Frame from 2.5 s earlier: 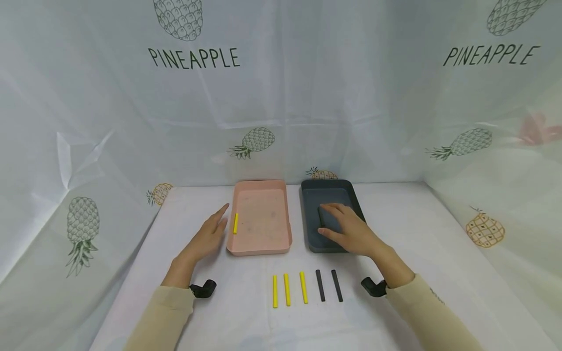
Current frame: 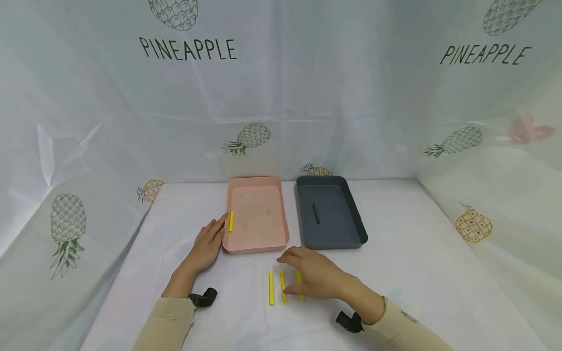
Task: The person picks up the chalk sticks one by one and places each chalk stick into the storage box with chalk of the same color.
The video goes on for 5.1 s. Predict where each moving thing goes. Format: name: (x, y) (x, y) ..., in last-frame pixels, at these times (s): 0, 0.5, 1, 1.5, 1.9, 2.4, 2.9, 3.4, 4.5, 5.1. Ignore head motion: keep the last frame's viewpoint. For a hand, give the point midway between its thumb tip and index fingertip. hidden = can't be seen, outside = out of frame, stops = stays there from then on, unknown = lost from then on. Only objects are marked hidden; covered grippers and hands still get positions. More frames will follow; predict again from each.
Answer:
yellow chalk stick: (271, 289) (271, 289) (271, 289) (270, 291) (271, 291) (271, 292) (271, 291) (272, 286) (266, 263) (262, 248)
right hand: (281, 281) (275, 289) (271, 294) (267, 299) (266, 299) (267, 299) (266, 297) (267, 291) (263, 269) (259, 254)

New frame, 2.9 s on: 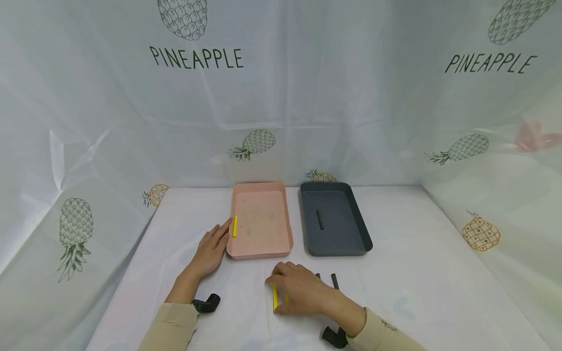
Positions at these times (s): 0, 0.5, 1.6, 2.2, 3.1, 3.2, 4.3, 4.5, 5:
yellow chalk stick: (275, 297) (276, 292) (270, 269) (266, 253) (261, 238) (261, 236) (253, 226) (251, 225) (248, 225)
right hand: (270, 304) (271, 297) (267, 275) (264, 260) (258, 242) (258, 241) (250, 228) stops

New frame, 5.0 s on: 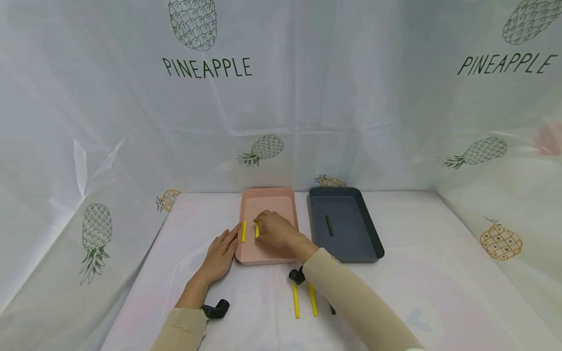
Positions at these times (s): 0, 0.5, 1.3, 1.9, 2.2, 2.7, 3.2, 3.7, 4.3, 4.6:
right hand: (255, 233) (254, 234) (252, 235) (252, 235) (253, 234) (255, 234) (259, 233) (262, 235) (265, 238) (268, 241)

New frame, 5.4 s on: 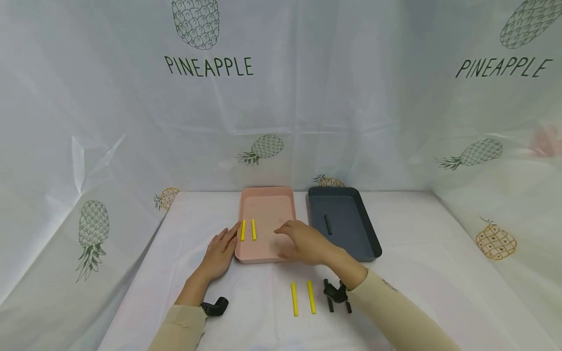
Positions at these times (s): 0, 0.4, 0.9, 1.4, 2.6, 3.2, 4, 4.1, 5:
yellow chalk stick: (294, 298) (294, 298) (294, 298) (294, 298) (293, 298) (293, 299) (291, 297) (291, 295) (285, 282)
right hand: (277, 247) (284, 256) (291, 270) (294, 284) (292, 306) (292, 307) (291, 305) (291, 304) (285, 287)

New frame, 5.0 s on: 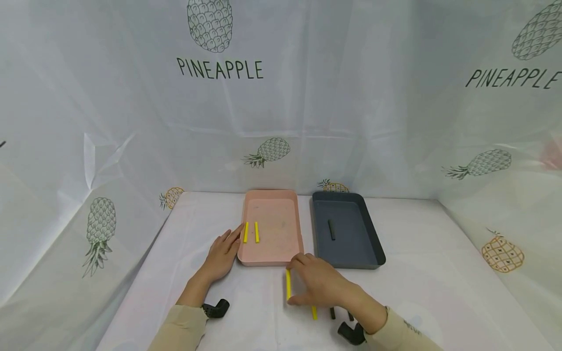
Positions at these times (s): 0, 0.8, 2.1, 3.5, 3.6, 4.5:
yellow chalk stick: (288, 286) (284, 270) (275, 244) (269, 234) stops
right hand: (288, 291) (284, 275) (275, 247) (269, 237) stops

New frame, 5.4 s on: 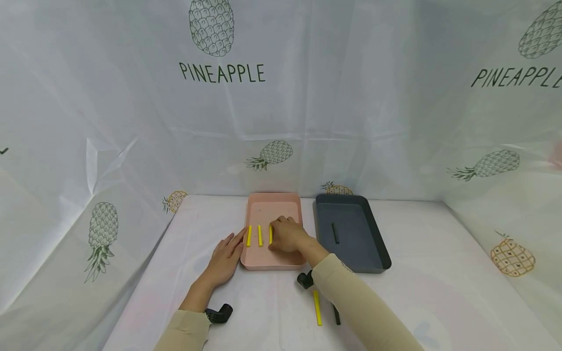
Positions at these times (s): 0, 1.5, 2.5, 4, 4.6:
right hand: (270, 239) (277, 242) (284, 249) (307, 276) (311, 297)

